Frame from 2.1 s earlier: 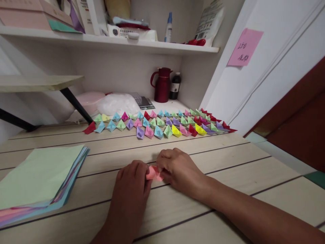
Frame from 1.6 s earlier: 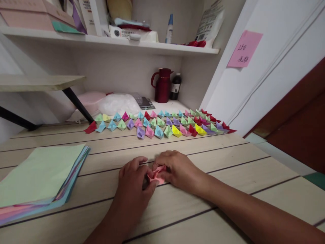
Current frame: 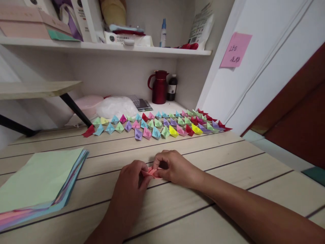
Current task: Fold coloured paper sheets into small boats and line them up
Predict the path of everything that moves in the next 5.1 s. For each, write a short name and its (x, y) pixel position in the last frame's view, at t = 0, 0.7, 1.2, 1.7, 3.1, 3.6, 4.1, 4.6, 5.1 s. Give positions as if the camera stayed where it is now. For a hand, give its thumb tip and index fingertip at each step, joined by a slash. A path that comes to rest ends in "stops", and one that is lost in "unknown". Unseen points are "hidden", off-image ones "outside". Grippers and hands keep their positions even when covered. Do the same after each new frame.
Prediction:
salmon pink paper boat: (151, 172) (156, 173) (151, 166) (149, 164) (136, 155) (151, 160) (150, 161) (141, 158) (147, 158)
left hand: (147, 176)/(148, 174) (149, 177)/(151, 181) (147, 171)/(145, 180) (144, 168)/(142, 173) (137, 160)/(137, 165) (149, 165)/(147, 174) (148, 164)/(147, 173) (141, 160)/(143, 169) (145, 163)/(146, 176)
right hand: (156, 174)/(156, 172) (161, 188)/(157, 176) (151, 174)/(156, 168) (149, 164)/(158, 160) (152, 153)/(148, 155) (145, 173)/(146, 172) (147, 167)/(147, 170) (152, 155)/(146, 169) (140, 178)/(145, 184)

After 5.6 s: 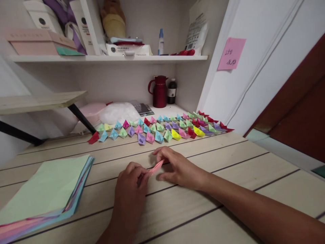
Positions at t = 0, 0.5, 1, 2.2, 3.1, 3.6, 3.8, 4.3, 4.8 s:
salmon pink paper boat: (155, 167) (152, 173) (155, 173) (158, 174) (159, 171) (157, 172) (157, 169) (160, 172) (159, 173)
left hand: (149, 173)/(150, 179) (148, 179)/(150, 175) (148, 181)/(151, 182) (153, 182)/(156, 188) (153, 180)/(156, 187) (153, 180)/(156, 190) (155, 180)/(157, 184) (152, 185)/(156, 172) (152, 184)/(152, 191)
right hand: (160, 179)/(159, 165) (161, 175)/(160, 173) (164, 171)/(160, 170) (164, 174)/(160, 175) (163, 163)/(162, 163) (160, 164)/(162, 168) (159, 163)/(159, 164) (162, 156)/(159, 160) (165, 147)/(161, 153)

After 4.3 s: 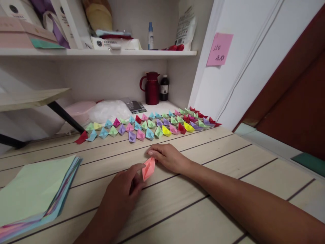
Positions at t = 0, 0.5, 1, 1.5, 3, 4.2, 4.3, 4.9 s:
salmon pink paper boat: (148, 169) (147, 170) (115, 156) (118, 138) (124, 139) stops
left hand: (140, 182)/(145, 169) (140, 181)/(141, 187) (116, 167)/(118, 172) (118, 146)/(118, 148) (122, 146)/(122, 149) (126, 149)/(124, 140) (126, 150)/(125, 140) (123, 149)/(123, 141)
right hand: (150, 153)/(148, 157) (152, 144)/(149, 150) (148, 158)/(147, 164) (146, 160)/(144, 165) stops

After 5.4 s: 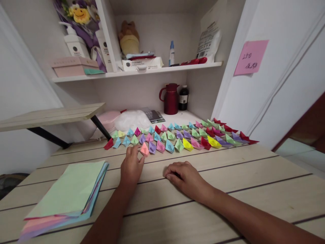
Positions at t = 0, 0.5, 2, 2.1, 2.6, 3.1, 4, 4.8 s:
left hand: (143, 157)/(142, 147) (145, 156)/(139, 144) (141, 160)/(145, 153) (142, 164)/(148, 161) (66, 201)/(80, 183) (70, 213)/(85, 179) (64, 218)/(83, 187) (65, 211)/(83, 189)

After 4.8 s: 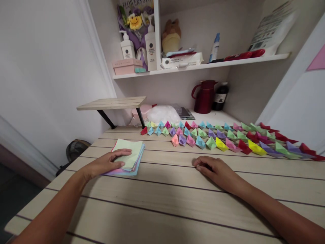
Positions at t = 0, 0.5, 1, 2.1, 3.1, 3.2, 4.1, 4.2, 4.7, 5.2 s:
light green paper sheet: (127, 152) (128, 153) (127, 152) (133, 153) (135, 147) (147, 140) (211, 158) (211, 157) (206, 153) (212, 150)
left hand: (125, 164)/(132, 155) (129, 161)/(128, 164) (134, 178)/(140, 151) (134, 165)/(134, 149) (125, 148)/(123, 147) (134, 144)/(130, 143) (171, 141)/(160, 135) (177, 142)/(163, 134) (193, 159)/(183, 146) (192, 158)/(190, 156)
right hand: (198, 167)/(195, 168) (199, 168)/(195, 168) (200, 168)/(195, 167) (200, 169)/(195, 166) (200, 168)/(194, 164) (199, 168)/(192, 156) (213, 157)/(208, 150) (214, 155)/(209, 152) (210, 160)/(206, 151) (213, 157)/(208, 156)

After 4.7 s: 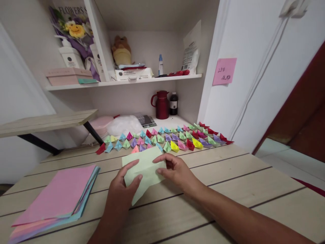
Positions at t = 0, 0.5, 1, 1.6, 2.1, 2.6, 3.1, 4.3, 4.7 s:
light green paper sheet: (144, 171) (150, 166) (150, 171) (159, 182) (170, 180) (167, 179) (167, 178) (169, 177) (172, 179)
left hand: (144, 175)/(137, 162) (142, 175)/(142, 172) (138, 172)/(136, 179) (150, 182)/(155, 177) (163, 194)/(168, 189) (164, 199)/(171, 189) (165, 197)/(174, 188) (167, 195)/(176, 191) (165, 188)/(171, 182)
right hand: (159, 171)/(156, 163) (162, 167)/(157, 168) (159, 167)/(163, 167) (172, 186)/(168, 191) (185, 177)/(182, 181) (176, 178)/(181, 177) (176, 170)/(178, 165) (176, 180)/(178, 174) (173, 178)/(172, 170)

